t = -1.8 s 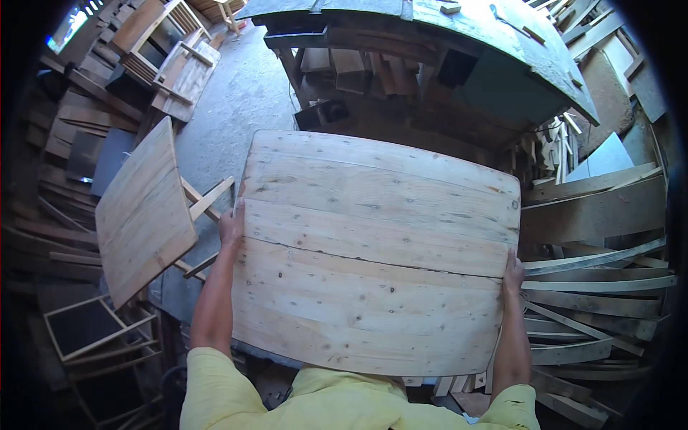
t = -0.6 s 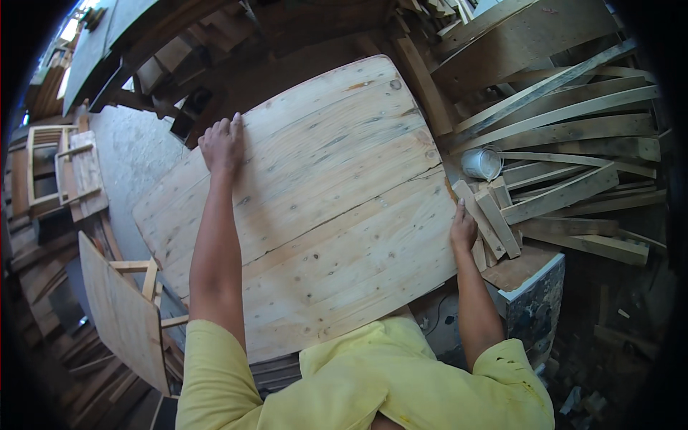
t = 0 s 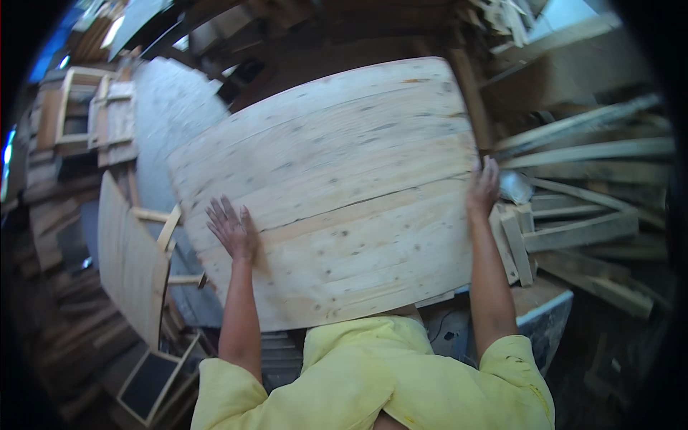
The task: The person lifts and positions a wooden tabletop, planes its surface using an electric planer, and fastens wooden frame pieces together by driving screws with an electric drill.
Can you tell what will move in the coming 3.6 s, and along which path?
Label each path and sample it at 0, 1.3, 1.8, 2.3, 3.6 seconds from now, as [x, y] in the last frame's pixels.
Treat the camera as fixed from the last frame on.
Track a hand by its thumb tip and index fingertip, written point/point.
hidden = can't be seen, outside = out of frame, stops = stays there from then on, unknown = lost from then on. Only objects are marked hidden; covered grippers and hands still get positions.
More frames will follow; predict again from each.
wooden folding table with plank top: [328, 193] [327, 172] [331, 157] [327, 146] [327, 146]
left hand: [246, 208]/[225, 194] [194, 210]/[204, 212] [202, 205]/[199, 203] [326, 262]/[310, 237] [323, 256]/[316, 243]
right hand: [475, 167]/[488, 158] [431, 391]/[424, 388] [350, 410]/[342, 403] [343, 410]/[338, 404] [486, 384]/[485, 384]

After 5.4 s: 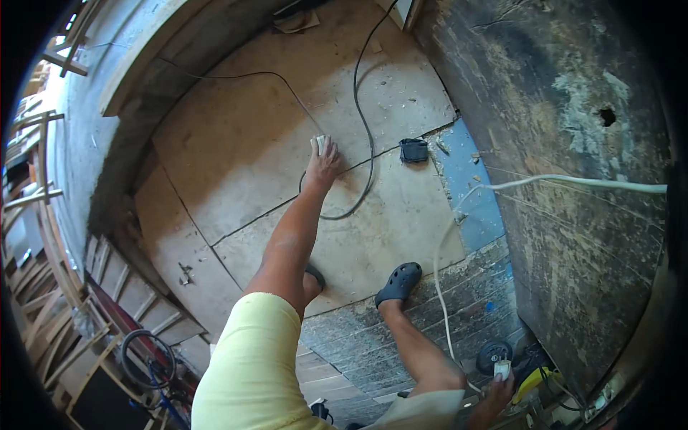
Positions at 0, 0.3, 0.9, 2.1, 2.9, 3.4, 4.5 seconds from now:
cream power socket block: [320, 145] [302, 158] [33, 276] [37, 226] [20, 272] hidden hidden
white plug with cord: [502, 370] [475, 382] [488, 239] [167, 57] [158, 33] hidden hidden
short wooden plank: [145, 52] [145, 52] [145, 52] [157, 44] [140, 35] stops
left hand: [331, 171]/[335, 154] [317, 185]/[319, 164] [55, 273]/[62, 242] [63, 246]/[65, 240] [35, 271]/[45, 275] unknown
right hand: [500, 378]/[504, 372] [463, 385]/[475, 375] unknown

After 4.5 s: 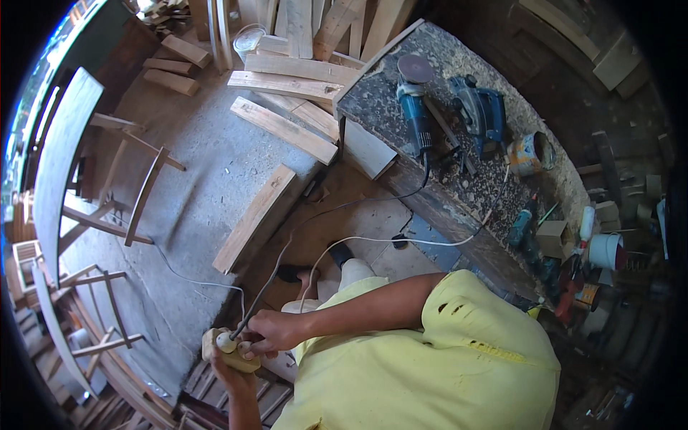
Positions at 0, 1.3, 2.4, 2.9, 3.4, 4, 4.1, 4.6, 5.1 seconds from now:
blue electric planer: [480, 111] [490, 101] [96, 52] [114, 17] [88, 51] [84, 68] [83, 70] [71, 87] [51, 98]
cream power socket block: [229, 350] [76, 358] [89, 232] hidden hidden hidden hidden hidden hidden
white plug with cord: [246, 348] [81, 352] [89, 236] hidden hidden hidden hidden hidden hidden
left hand: [208, 350]/[224, 334] [64, 348]/[79, 363] [76, 259]/[84, 261] [73, 153]/[73, 163] [73, 150]/[75, 161] [105, 120]/[113, 135] [107, 119]/[116, 131] [113, 117]/[116, 125] [116, 118]/[125, 122]
right hand: [248, 357]/[255, 349] [514, 43]/[499, 45] [85, 46]/[94, 41] [104, 17]/[110, 16] [82, 46]/[90, 40] [82, 54]/[88, 52] [81, 56]/[87, 54] [69, 79]/[76, 77] [49, 92]/[57, 87]

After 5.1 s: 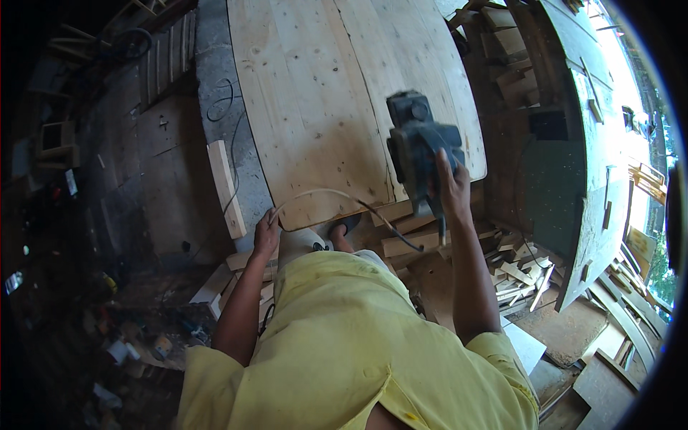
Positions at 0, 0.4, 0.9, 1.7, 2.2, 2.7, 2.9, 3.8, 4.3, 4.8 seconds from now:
blue electric planer: [423, 148] [417, 224] [407, 188] [422, 184] [409, 217] [391, 143] [378, 102] outside outside [406, 37]
left hand: [276, 212]/[277, 210] [287, 220]/[285, 226] [288, 221]/[284, 228] [287, 217]/[285, 225] [286, 217]/[285, 225] [288, 220]/[285, 227] [259, 203]/[262, 208] [324, 125]/[318, 103] [320, 124]/[317, 103] [316, 126]/[311, 115]
right hand: [439, 153]/[431, 167] [426, 244]/[420, 251] [417, 202]/[413, 215] [436, 185]/[430, 198] [416, 232]/[414, 242] [399, 137]/[398, 156] [383, 80]/[386, 107] outside outside [416, 21]/[427, 38]

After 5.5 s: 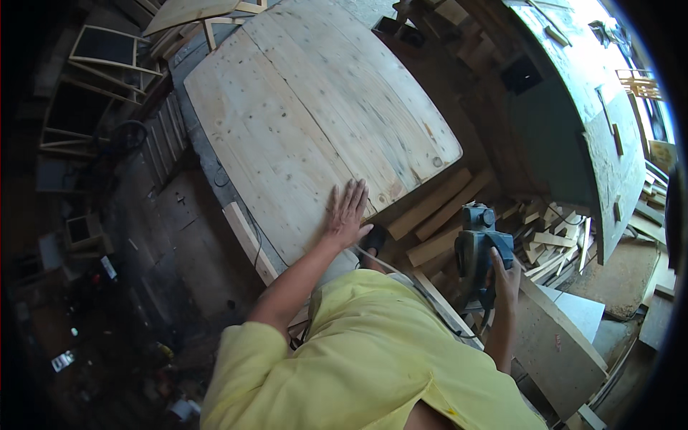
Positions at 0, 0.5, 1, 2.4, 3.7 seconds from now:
blue electric planer: [483, 249] [472, 268] [449, 284] [441, 287] [441, 289]
left hand: [368, 223]/[362, 187] [359, 223]/[363, 185] [348, 220]/[355, 181] [344, 219]/[353, 180] [334, 121]/[307, 106]
right hand: [494, 250]/[494, 264] [477, 273]/[476, 281] [454, 287]/[452, 290] [448, 289]/[445, 295] [445, 289]/[445, 295]

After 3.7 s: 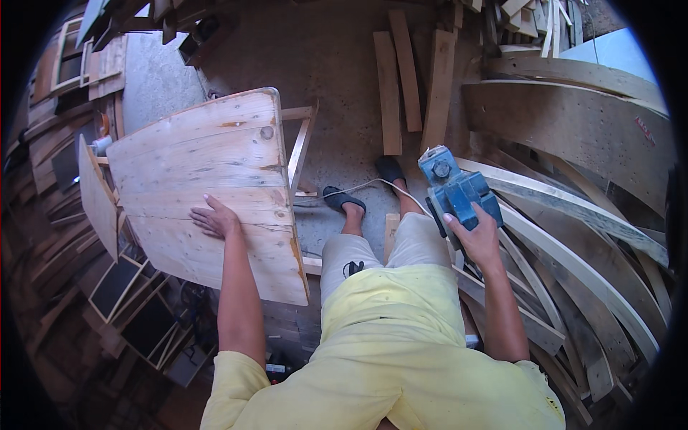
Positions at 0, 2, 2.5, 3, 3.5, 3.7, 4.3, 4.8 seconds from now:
blue electric planer: [460, 197] [446, 194] [445, 190] [248, 235] [220, 197] [224, 200] hidden hidden
right hand: [447, 217]/[461, 213] [431, 217]/[446, 209] [430, 216]/[444, 208] [234, 234]/[265, 223] [174, 182]/[193, 139] [122, 199]/[115, 165] [168, 285]/[168, 272] [233, 328]/[232, 324]

